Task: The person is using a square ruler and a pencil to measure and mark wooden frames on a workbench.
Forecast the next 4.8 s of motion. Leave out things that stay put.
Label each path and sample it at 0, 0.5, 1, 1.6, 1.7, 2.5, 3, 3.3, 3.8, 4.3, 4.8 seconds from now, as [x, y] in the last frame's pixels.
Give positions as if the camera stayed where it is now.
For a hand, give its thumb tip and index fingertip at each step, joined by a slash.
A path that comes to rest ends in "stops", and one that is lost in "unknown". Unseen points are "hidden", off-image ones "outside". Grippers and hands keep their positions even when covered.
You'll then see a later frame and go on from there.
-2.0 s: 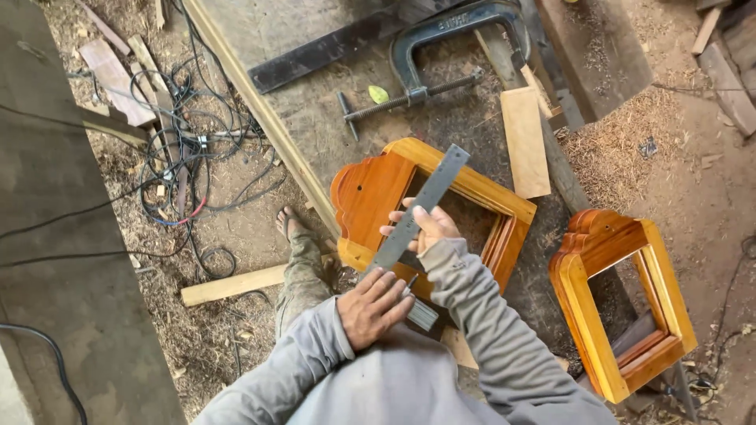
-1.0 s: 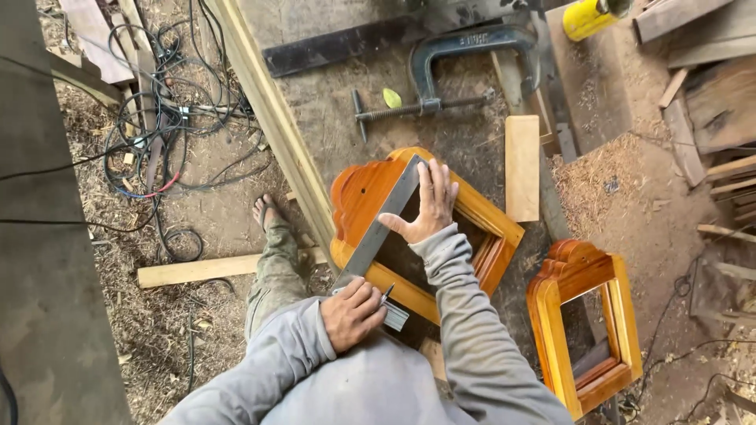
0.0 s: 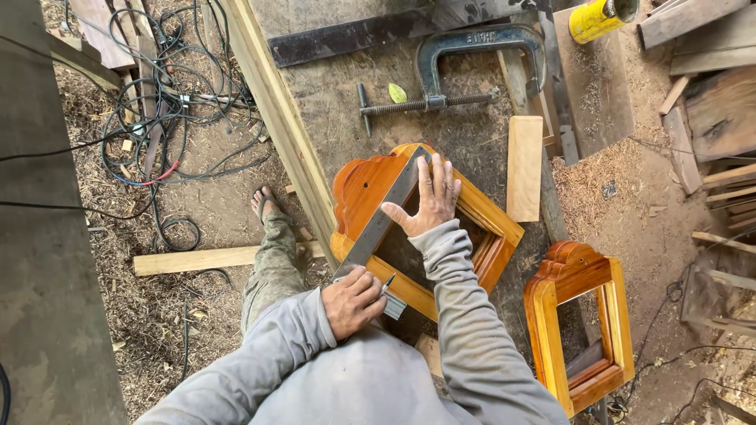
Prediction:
metal try square: [377, 231] [373, 226] [370, 227] [369, 225] [369, 225] [379, 215] [380, 225] [380, 222] stops
right hand: [383, 208]/[423, 159] [377, 215]/[419, 157] [375, 214]/[417, 154] [375, 213]/[416, 152] [375, 213]/[416, 152] [375, 214]/[420, 153] [379, 218]/[426, 157] [378, 218]/[426, 157] [378, 214]/[427, 154] [374, 218]/[424, 159] [379, 224]/[424, 161]

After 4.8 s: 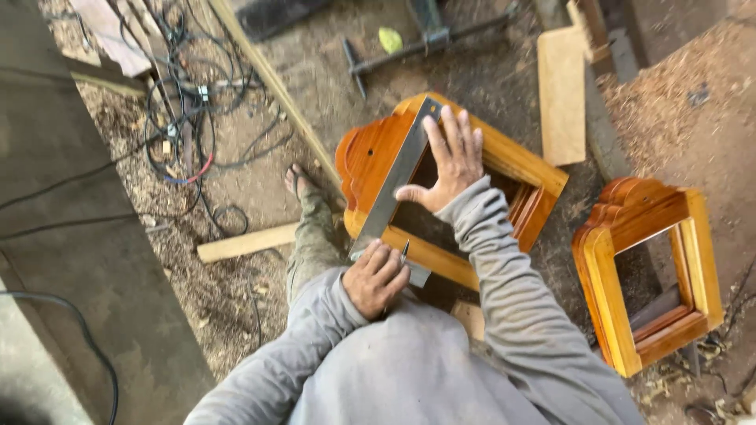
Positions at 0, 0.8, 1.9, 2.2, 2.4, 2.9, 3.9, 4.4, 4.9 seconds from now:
pencil: [403, 253] [404, 251] [400, 249] [399, 247] [401, 246] [399, 258] [414, 119] [388, 151] [357, 188]
left hand: [399, 284]/[407, 265] [397, 281]/[408, 261] [392, 274]/[404, 256] [391, 273]/[403, 257] [391, 274]/[405, 256] [390, 283]/[403, 265] [412, 121]/[412, 113] [366, 209]/[368, 200] [351, 208]/[355, 192]
right hand: [396, 196]/[433, 117] [399, 196]/[435, 116] [448, 156]/[431, 110] [462, 141]/[429, 112] [461, 139]/[431, 114] [403, 177]/[435, 123] stops

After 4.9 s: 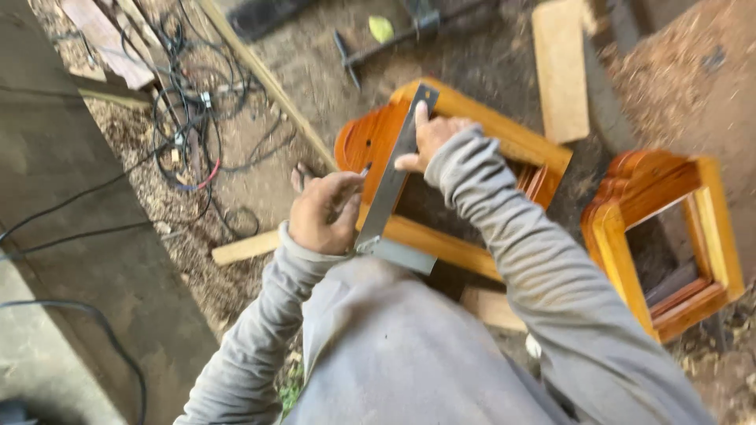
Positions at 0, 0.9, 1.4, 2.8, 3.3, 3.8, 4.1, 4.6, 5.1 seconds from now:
metal try square: [395, 177] [392, 184] [393, 182] [406, 193] [633, 271] [588, 350] [577, 351] [623, 356] [546, 256]
pencil: [359, 177] hidden hidden [422, 255] [488, 262] [461, 263] [452, 264] [424, 255] [394, 245]
left hand: [355, 197]/[358, 180] [413, 106]/[417, 91] [399, 134]/[399, 125] [401, 282]/[406, 267] [467, 300]/[484, 287] [444, 297]/[455, 290] [434, 293]/[447, 287] [410, 293]/[420, 284] [366, 251]/[360, 248]
right hand: [400, 165]/[426, 101] [409, 161]/[430, 100] [407, 160]/[429, 99] [432, 233]/[434, 201] [547, 292]/[535, 285] [533, 332]/[519, 339] [524, 338]/[520, 349] [601, 349]/[615, 360] [569, 316]/[561, 308]

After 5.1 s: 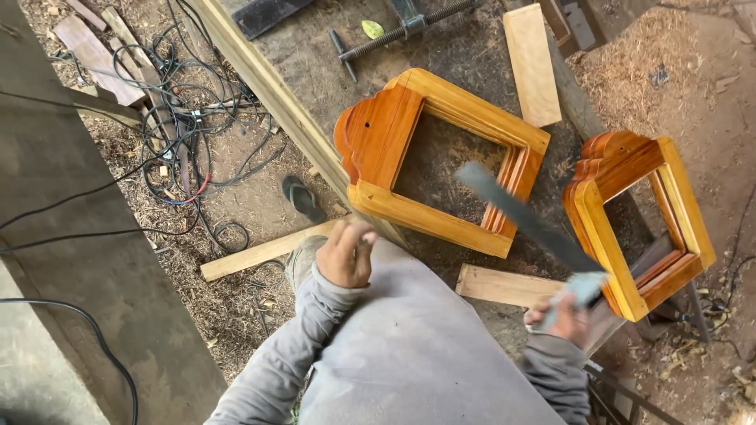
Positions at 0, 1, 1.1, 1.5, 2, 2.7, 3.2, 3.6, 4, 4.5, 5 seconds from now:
metal try square: [546, 240] [454, 234] [453, 234] [452, 234] [452, 234] [520, 253] [552, 296] [574, 284] stops
pencil: [402, 230] [351, 219] [350, 219] [347, 217] [345, 217] [361, 217] [374, 218] [366, 216] hidden hidden hidden
varnished wooden frame: [639, 222] [639, 222] [639, 222] [639, 222] [639, 222] [639, 222] [639, 222] [639, 222] [637, 243] [699, 219] [604, 206]
left hand: [376, 236]/[370, 233] [368, 215]/[365, 202] [366, 216]/[364, 204] [366, 215]/[363, 203] [365, 216]/[363, 205] [363, 212]/[361, 206] [389, 216]/[387, 212] [382, 215]/[379, 211] [392, 233]/[392, 225] [411, 227]/[410, 220] [435, 217]/[416, 162]
right hand: [572, 296]/[564, 290] [484, 280]/[477, 274] [483, 279]/[476, 274] [483, 279]/[476, 273] [481, 278]/[475, 272] [529, 312]/[500, 308] [520, 335]/[532, 350] [566, 310]/[585, 319] [559, 271]/[596, 266] [702, 292]/[707, 289] unknown

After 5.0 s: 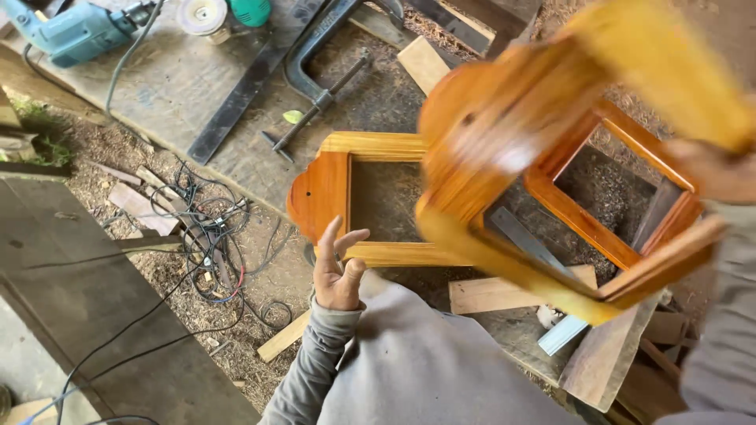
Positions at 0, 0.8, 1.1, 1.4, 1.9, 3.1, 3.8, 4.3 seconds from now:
metal try square: [541, 256] [541, 256] [541, 256] [541, 256] [565, 297] [582, 288] [413, 267] [412, 269]
pencil: hidden hidden hidden hidden [341, 291] [362, 292] [324, 283] [326, 283]
varnished wooden frame: [558, 184] [386, 224] [387, 221] [399, 208] stops
left hand: [362, 263]/[339, 221] [331, 290]/[314, 271] [335, 288]/[319, 273] [326, 295]/[321, 284] [330, 278]/[358, 284] [372, 290]/[377, 283] [339, 291]/[334, 272] [339, 291]/[336, 272]

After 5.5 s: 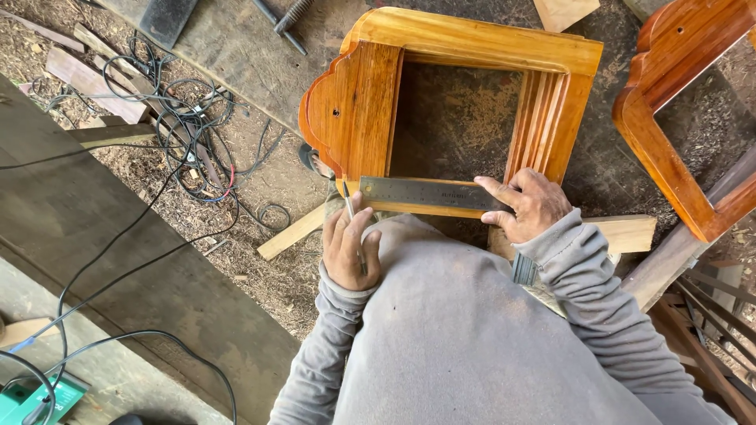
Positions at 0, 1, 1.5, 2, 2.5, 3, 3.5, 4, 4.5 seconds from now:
metal try square: [449, 195] [448, 198] [449, 199] [449, 200] [463, 157] [463, 85] [460, 79] stops
pencil: [353, 220] [343, 231] [343, 231] [344, 233] [325, 219] [353, 126] [361, 102] [366, 93] [368, 84]
left hand: [371, 231]/[366, 209] [355, 207]/[350, 201] [357, 206]/[351, 202] [356, 208]/[351, 204] [335, 196]/[333, 184] [367, 115]/[360, 88] [374, 97]/[370, 64] [376, 91]/[373, 56] [377, 84]/[377, 49]
right hand: [483, 224]/[478, 182] [483, 226]/[478, 185] [483, 226]/[479, 186] [482, 227]/[477, 187] [496, 188]/[496, 144] [493, 115]/[490, 67] [494, 106]/[487, 50] [499, 99]/[488, 45] [502, 103]/[488, 49]

